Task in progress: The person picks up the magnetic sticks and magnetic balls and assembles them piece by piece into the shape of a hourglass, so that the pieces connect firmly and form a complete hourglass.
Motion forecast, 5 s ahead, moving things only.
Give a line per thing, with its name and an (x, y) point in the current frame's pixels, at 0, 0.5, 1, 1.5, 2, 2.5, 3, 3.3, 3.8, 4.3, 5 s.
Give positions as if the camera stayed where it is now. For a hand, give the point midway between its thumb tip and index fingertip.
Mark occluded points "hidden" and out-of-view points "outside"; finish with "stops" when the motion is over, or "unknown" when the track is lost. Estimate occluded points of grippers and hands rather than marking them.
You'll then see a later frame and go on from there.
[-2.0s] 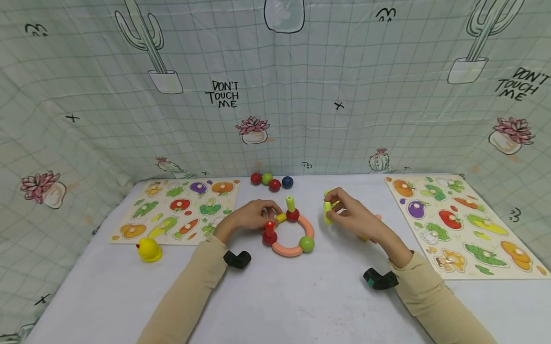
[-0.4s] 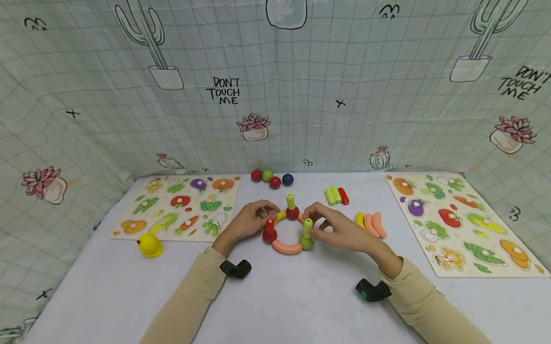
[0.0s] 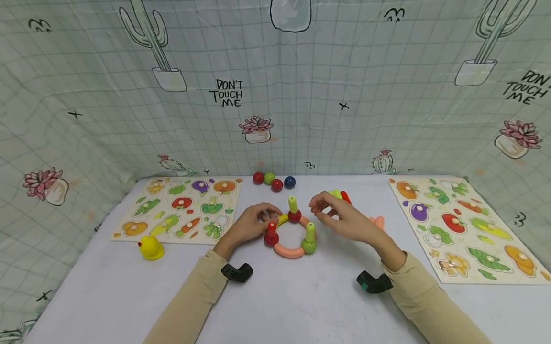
blue magnetic ball: (289, 183) (289, 183) (289, 183) (289, 183) (294, 184) (296, 180) (301, 177) (305, 178) (308, 184) (310, 189) (315, 201)
right hand: (314, 210) (310, 191) (302, 186) (294, 183) (291, 186) (292, 182) (297, 180) (300, 182) (304, 185) (305, 190) (310, 201)

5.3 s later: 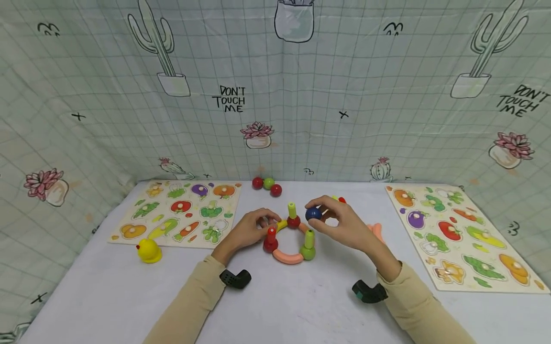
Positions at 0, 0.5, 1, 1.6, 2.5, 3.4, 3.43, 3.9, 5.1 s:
blue magnetic ball: (313, 215) (312, 224) (311, 225) (299, 223) (291, 225) stops
left hand: (279, 223) (274, 217) (276, 235) (281, 236) stops
right hand: (310, 215) (309, 225) (308, 234) (304, 241) (298, 241) (294, 210) (294, 210) (294, 214) (295, 223)

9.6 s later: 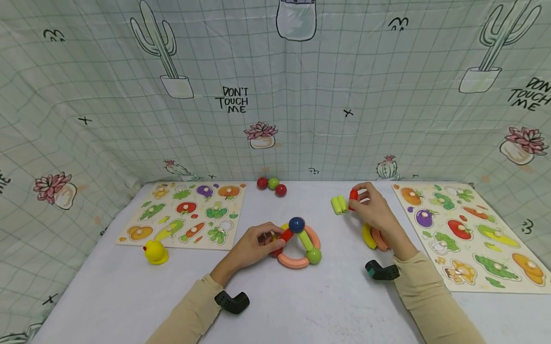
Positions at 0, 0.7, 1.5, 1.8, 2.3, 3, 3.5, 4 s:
red magnetic stick: (353, 199) (342, 200) (330, 200) (324, 200) (314, 202) (306, 207) stops
left hand: (286, 238) (287, 238) (287, 238) (287, 238) (288, 238) (287, 238) (282, 228) (286, 224)
right hand: (352, 195) (343, 194) (334, 194) (328, 195) (318, 198) (311, 203) (329, 194) (342, 204)

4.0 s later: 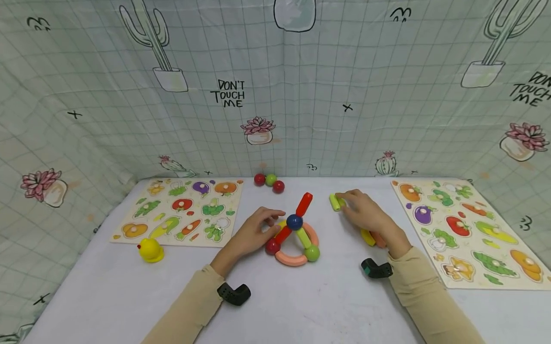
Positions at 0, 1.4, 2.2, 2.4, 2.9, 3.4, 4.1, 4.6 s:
red magnetic stick: (304, 204) (291, 205) (286, 207) stops
light green magnetic stick: (342, 202) (348, 202) (339, 187) (333, 190) (319, 196) (305, 206) (299, 208) (298, 208)
left hand: (284, 221) (288, 226) (286, 232) (284, 231) (293, 227) (300, 227) stops
right hand: (341, 201) (345, 197) (338, 183) (334, 183) (322, 190) (309, 200) (303, 203) (300, 202)

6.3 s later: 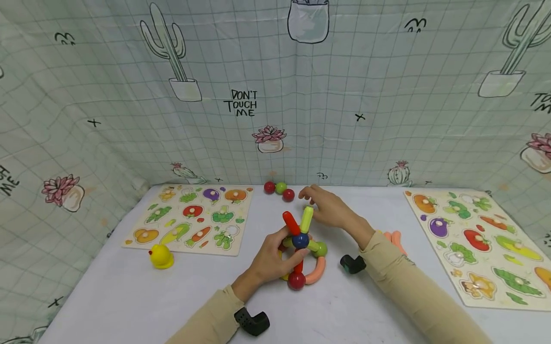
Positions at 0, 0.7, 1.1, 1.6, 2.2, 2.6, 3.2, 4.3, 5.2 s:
red magnetic ball: (288, 195) (288, 195) (294, 197) (301, 197) (313, 183) (313, 185) (300, 185) (282, 205) (281, 206)
right hand: (306, 204) (292, 197) (292, 202) (298, 200) (308, 185) (307, 186) (297, 187) (281, 206) (312, 181)

